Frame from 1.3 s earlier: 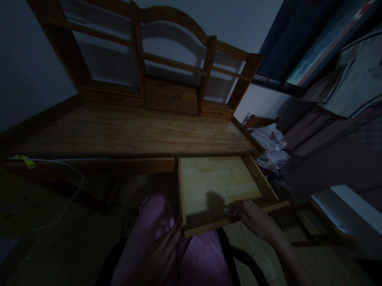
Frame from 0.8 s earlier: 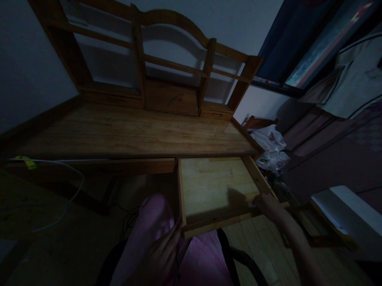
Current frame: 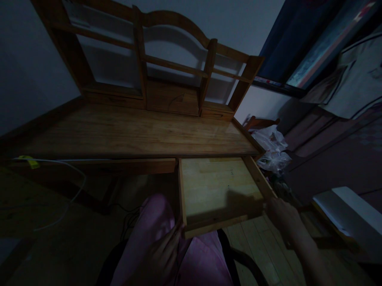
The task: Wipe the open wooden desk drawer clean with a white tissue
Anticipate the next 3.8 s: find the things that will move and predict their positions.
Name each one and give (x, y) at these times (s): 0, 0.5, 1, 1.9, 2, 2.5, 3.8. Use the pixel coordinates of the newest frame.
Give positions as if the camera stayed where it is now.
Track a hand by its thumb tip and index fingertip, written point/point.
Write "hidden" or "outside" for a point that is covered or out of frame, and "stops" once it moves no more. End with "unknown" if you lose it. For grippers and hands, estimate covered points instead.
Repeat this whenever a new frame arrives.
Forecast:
white tissue: (244, 206) (238, 208) (214, 196) (191, 168) (186, 166) (184, 180) (198, 202)
left hand: (172, 251)/(181, 239) (172, 252)/(182, 239) (172, 251)/(182, 237) (173, 249)/(179, 226) stops
right hand: (268, 206)/(269, 208) (247, 209)/(241, 213) (222, 200)/(213, 194) (193, 166)/(189, 165) (189, 166)/(184, 164) (193, 189)/(178, 176) (213, 208)/(197, 204)

